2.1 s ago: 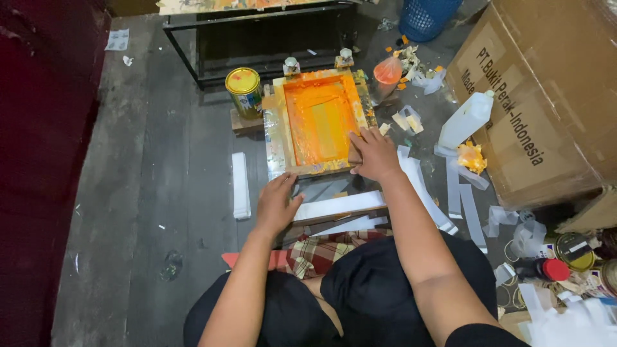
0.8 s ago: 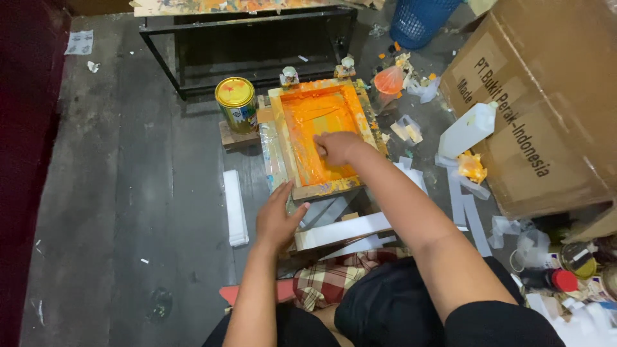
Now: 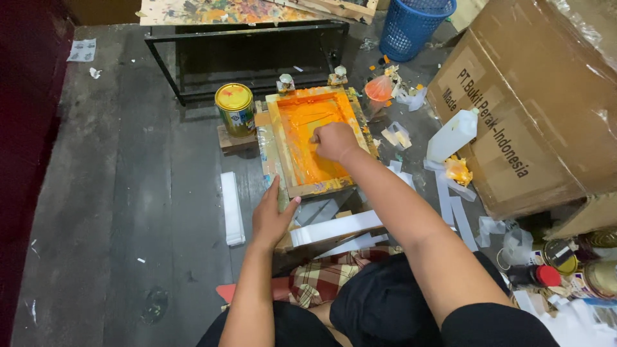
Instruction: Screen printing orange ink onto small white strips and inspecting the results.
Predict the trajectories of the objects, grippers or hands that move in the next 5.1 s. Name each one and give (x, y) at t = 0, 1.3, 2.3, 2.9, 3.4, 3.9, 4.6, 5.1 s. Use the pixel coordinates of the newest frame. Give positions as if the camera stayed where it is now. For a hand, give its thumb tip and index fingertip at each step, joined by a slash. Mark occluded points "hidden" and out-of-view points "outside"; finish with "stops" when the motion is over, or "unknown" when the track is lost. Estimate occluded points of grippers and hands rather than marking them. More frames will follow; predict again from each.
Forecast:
small wooden squeegee: (325, 141) (327, 162) (324, 153) (331, 172) (320, 146) (318, 147) (325, 173) (318, 131)
right hand: (323, 143)/(320, 143) (326, 164)/(318, 168) (331, 157)/(314, 150) (331, 177)/(330, 176) (314, 147)/(312, 143) (318, 156)/(315, 151) (321, 177)/(326, 176) (316, 137)/(314, 134)

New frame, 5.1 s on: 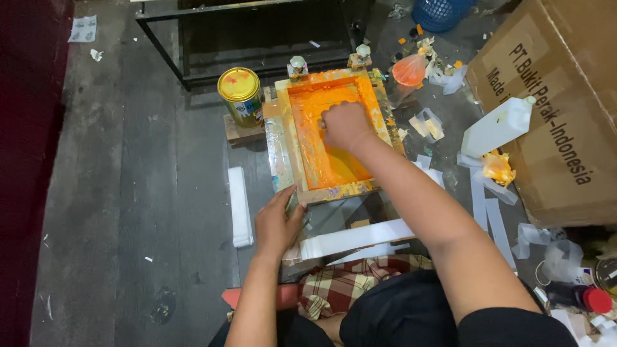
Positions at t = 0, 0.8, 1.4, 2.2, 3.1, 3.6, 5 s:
small wooden squeegee: (334, 124) (342, 177) (334, 133) (334, 142) (338, 154) (329, 138) (393, 166)
right hand: (331, 132)/(329, 127) (341, 185)/(339, 185) (331, 141)/(328, 135) (335, 152)/(324, 139) (334, 155)/(330, 156) (331, 148)/(315, 126) (374, 183)/(377, 158)

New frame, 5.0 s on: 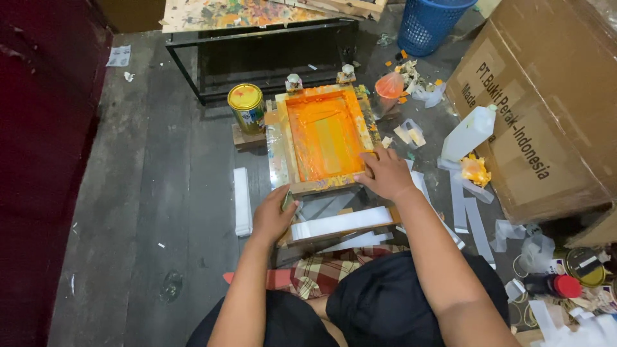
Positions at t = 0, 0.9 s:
wooden printing screen with orange ink: (325, 139) (330, 126)
small wooden squeegee: (373, 163) (376, 133)
right hand: (357, 177)/(361, 157) (357, 168)/(361, 142)

